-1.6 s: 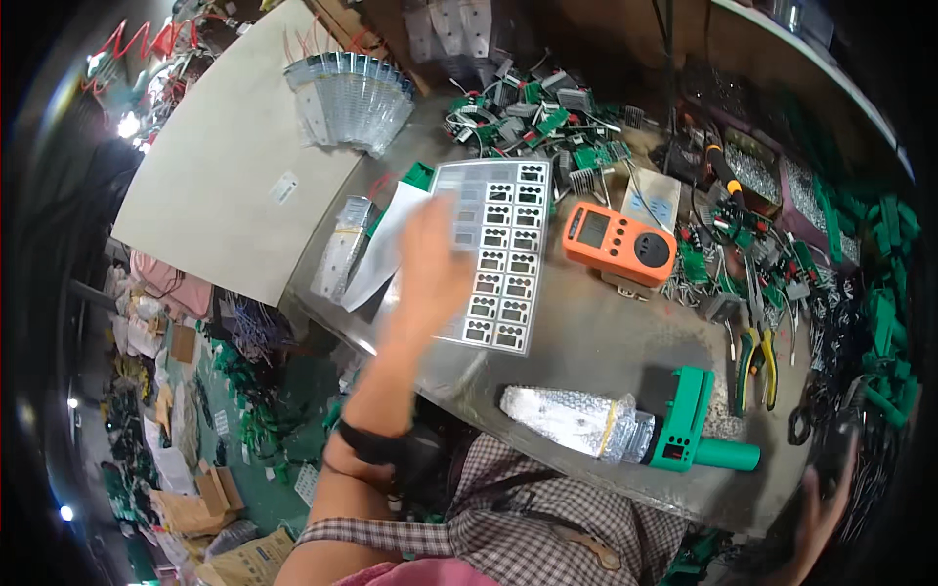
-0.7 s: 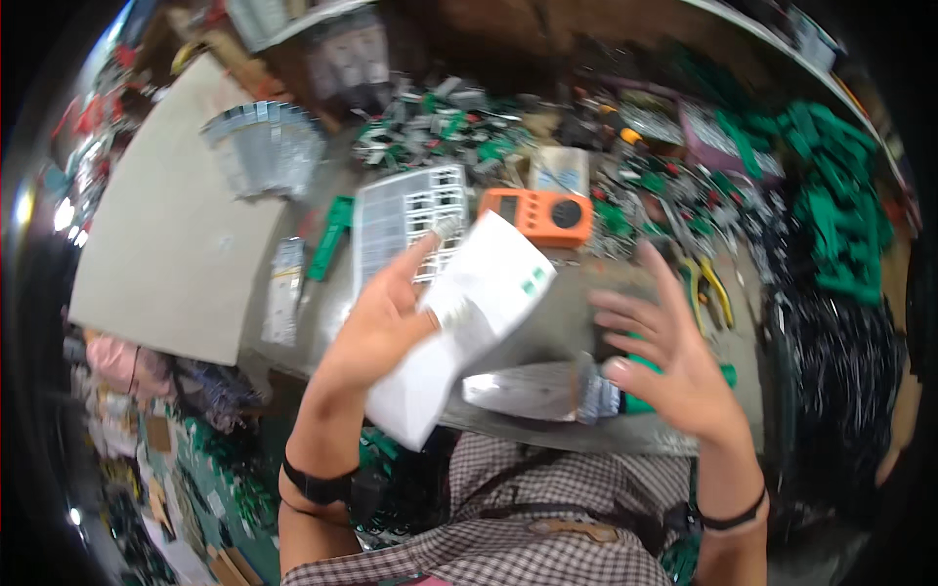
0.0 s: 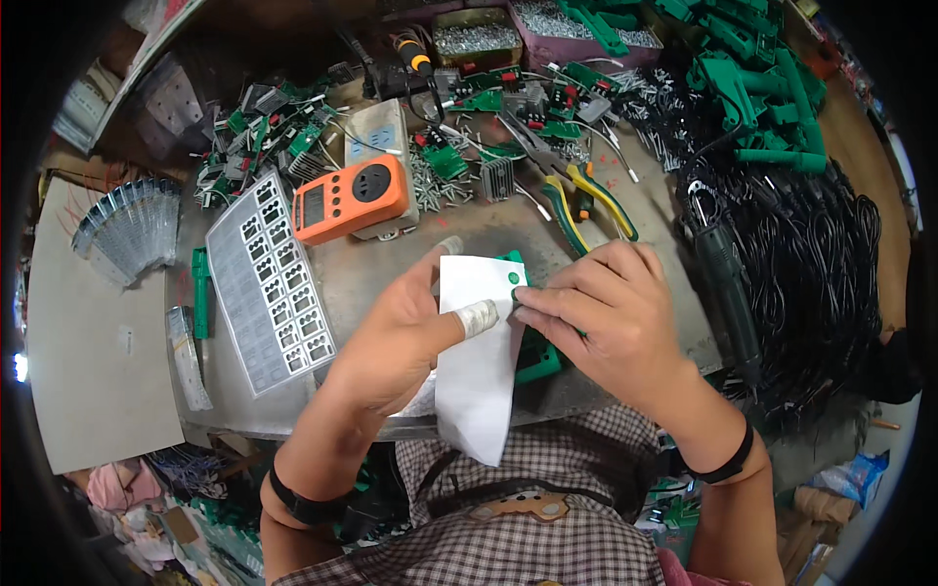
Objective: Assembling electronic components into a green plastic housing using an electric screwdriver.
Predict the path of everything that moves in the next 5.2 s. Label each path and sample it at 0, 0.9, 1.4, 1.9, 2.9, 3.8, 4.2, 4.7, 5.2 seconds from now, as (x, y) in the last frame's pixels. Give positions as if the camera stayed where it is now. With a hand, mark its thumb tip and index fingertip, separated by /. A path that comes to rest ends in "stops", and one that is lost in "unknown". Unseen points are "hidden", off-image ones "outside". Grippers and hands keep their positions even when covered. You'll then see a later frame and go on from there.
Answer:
white sticker backing strip: (478, 356) (464, 360) (272, 315) stops
green plastic housing with wrapped metal plate: (536, 349) (536, 349) (495, 358) (499, 327) stops
left hand: (495, 309)/(495, 255) (446, 306)/(430, 247) (378, 377)/(343, 296) (383, 452)/(377, 426) (402, 524)/(404, 519) (423, 528)/(438, 510) (506, 516)/(517, 473) (520, 518)/(514, 475) (516, 507)/(519, 475)
right hand: (541, 318)/(540, 300) (566, 322)/(540, 305) (599, 348)/(589, 304) (659, 366)/(659, 353) (591, 583)/(584, 571) (599, 497)/(607, 504) (575, 508)/(579, 496) (572, 506)/(576, 490) (626, 521)/(613, 495)

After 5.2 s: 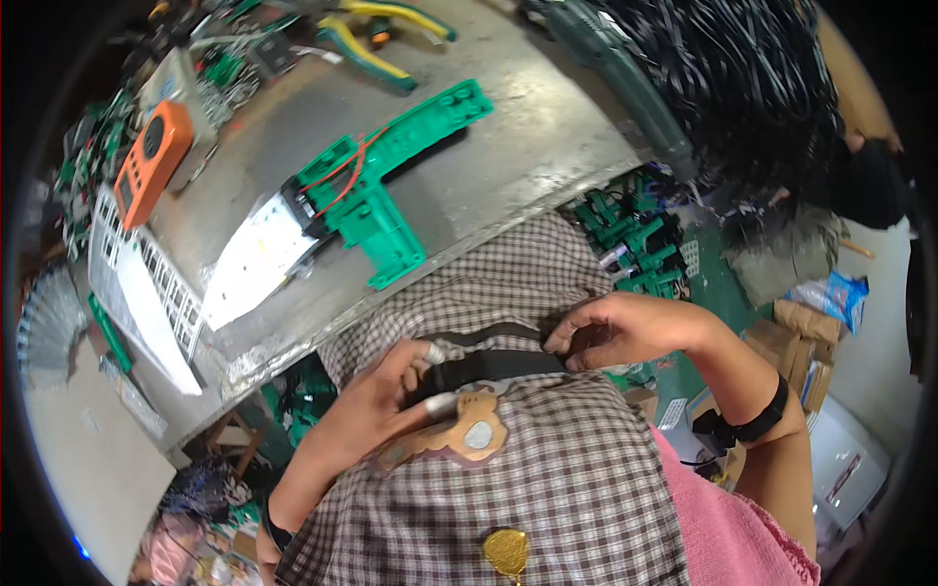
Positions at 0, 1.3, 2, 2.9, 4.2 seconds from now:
left hand: (438, 398)/(430, 360) (445, 390)/(465, 349) (595, 400)/(596, 374) (574, 415)/(595, 397) (593, 422)/(581, 393)
right hand: (577, 381)/(555, 350) (641, 398)/(637, 402) (634, 365)/(651, 395) (623, 419)/(646, 430) (608, 423)/(619, 433)

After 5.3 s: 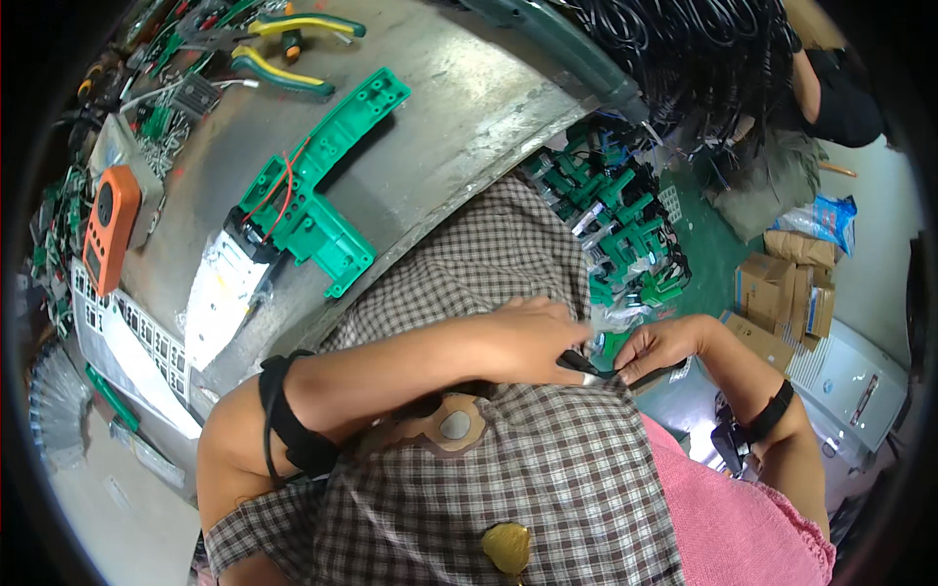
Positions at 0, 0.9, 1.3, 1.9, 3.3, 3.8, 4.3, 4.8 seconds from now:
left hand: (576, 379)/(586, 329) (412, 488)/(392, 448) (418, 477)/(414, 454) (428, 464)/(427, 441) (400, 499)/(411, 481) (208, 475)/(223, 473) unknown
right hand: (620, 382)/(616, 394) (375, 432)/(372, 420) (414, 473)/(416, 470) (425, 477)/(412, 440) (406, 454)/(400, 442) (399, 215)/(382, 196) unknown

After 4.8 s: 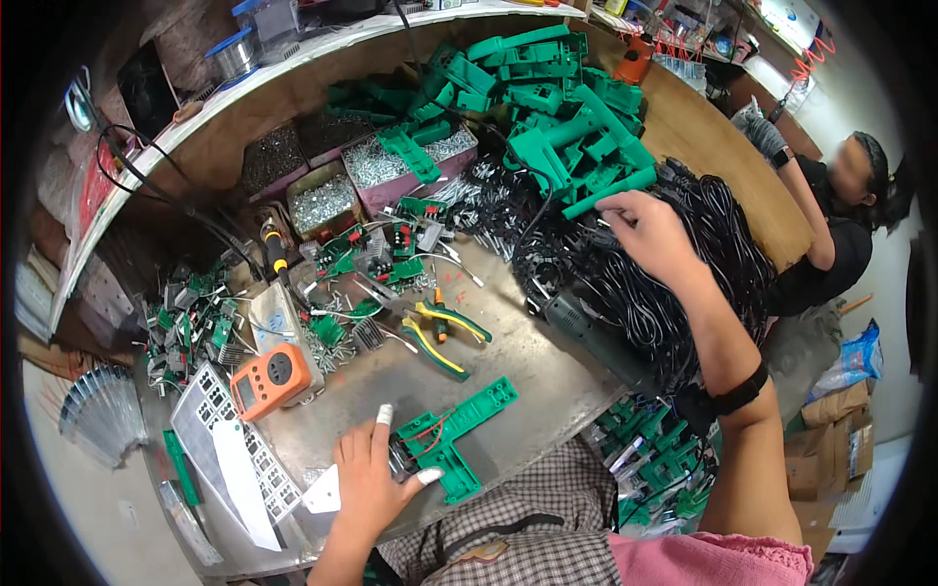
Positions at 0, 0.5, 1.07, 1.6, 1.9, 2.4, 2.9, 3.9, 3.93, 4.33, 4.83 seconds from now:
circuit board with heat sink and white probe wire: (431, 233) (431, 233) (417, 220) (489, 340) (490, 390) (486, 434) (505, 449) (558, 399) (553, 402) (521, 428) (502, 439)
left hand: (436, 474)/(389, 417) (434, 475)/(396, 424) (339, 567)/(295, 479) outside (461, 567)/(416, 509) (437, 476)/(446, 452) (439, 519)/(438, 481) (404, 443)/(402, 401) (403, 445)/(393, 401) (403, 466)/(395, 430) (415, 495)/(377, 425)
right hand: (604, 220)/(599, 212) (458, 247)/(452, 234) (435, 218)/(427, 203) (488, 296)/(460, 287) (469, 352)/(477, 337) (463, 455)/(437, 410) (476, 470)/(473, 457) (527, 406)/(524, 386) (520, 410)/(517, 389) (495, 440)/(478, 405) (474, 447)/(465, 416)

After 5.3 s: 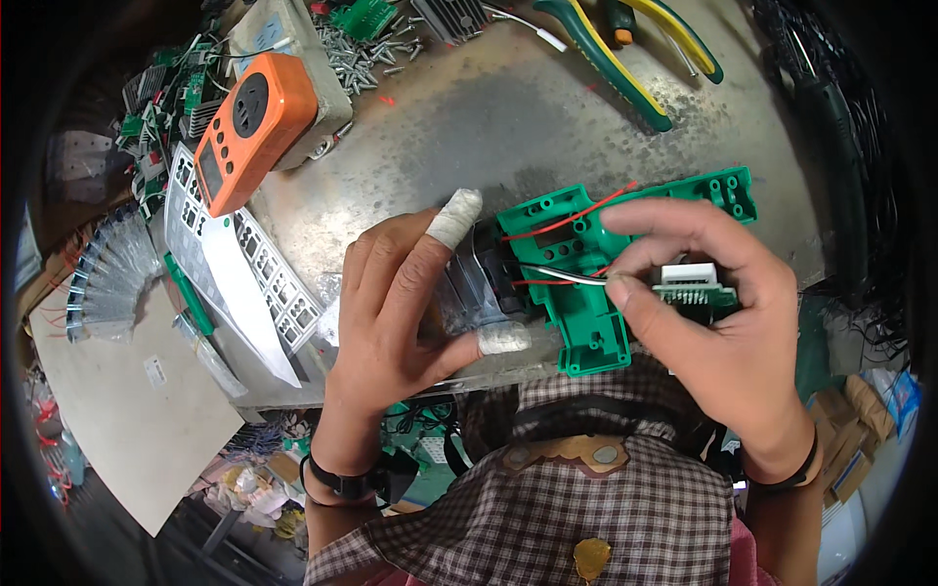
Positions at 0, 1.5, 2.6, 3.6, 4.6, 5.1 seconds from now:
circuit board with heat sink and white probe wire: (693, 299) (679, 304) (630, 280) (569, 332) (567, 318) (571, 291)
left hand: (513, 349)/(456, 205) (515, 339)/(460, 203) (563, 295)/(557, 221) (552, 269)/(511, 103) (519, 247)/(522, 109) (471, 263)/(478, 174)
right hand: (622, 284)/(620, 214) (608, 298)/(599, 221) (598, 222)/(574, 189) (613, 400)/(584, 337) (599, 381)/(578, 331) (677, 193)/(667, 150)

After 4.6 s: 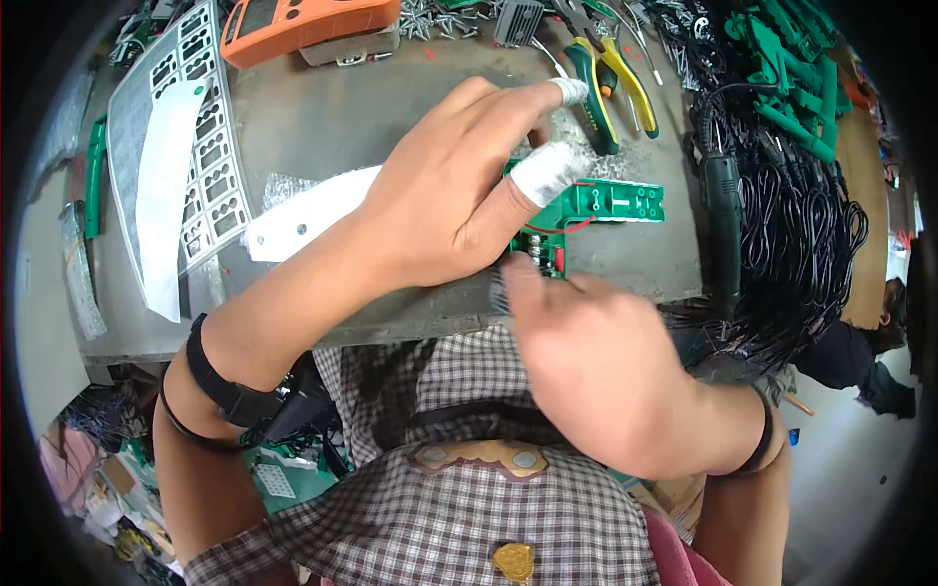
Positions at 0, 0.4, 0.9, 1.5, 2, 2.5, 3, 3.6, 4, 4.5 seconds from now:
circuit board with heat sink and white probe wire: (535, 249) (538, 230) (538, 230) (508, 230) (533, 245) (519, 248) stops
yellow and green pliers: (604, 70) (604, 70) (604, 70) (604, 70) (604, 70) (604, 70) (580, 60) (162, 183) (178, 107) (197, 143)
dark green electric screwdriver: (721, 220) (721, 220) (721, 220) (721, 220) (721, 220) (721, 220) (712, 209) (831, 264) hidden (800, 21)
left hand: (541, 162)/(564, 89) (488, 172)/(497, 124) (490, 183)/(493, 119) (505, 182)/(507, 128) (531, 177)/(522, 147) (525, 164)/(517, 136) (545, 113)/(600, 94) (162, 272)/(166, 242) (256, 184)/(305, 112) (538, 115)/(561, 65)
right hand: (537, 330)/(525, 279) (613, 190)/(614, 159) (566, 170)/(576, 156) (531, 204)/(552, 183) (535, 193)/(544, 170) (593, 172)/(597, 147) (695, 245)/(743, 194) (839, 249)/(828, 201) unknown

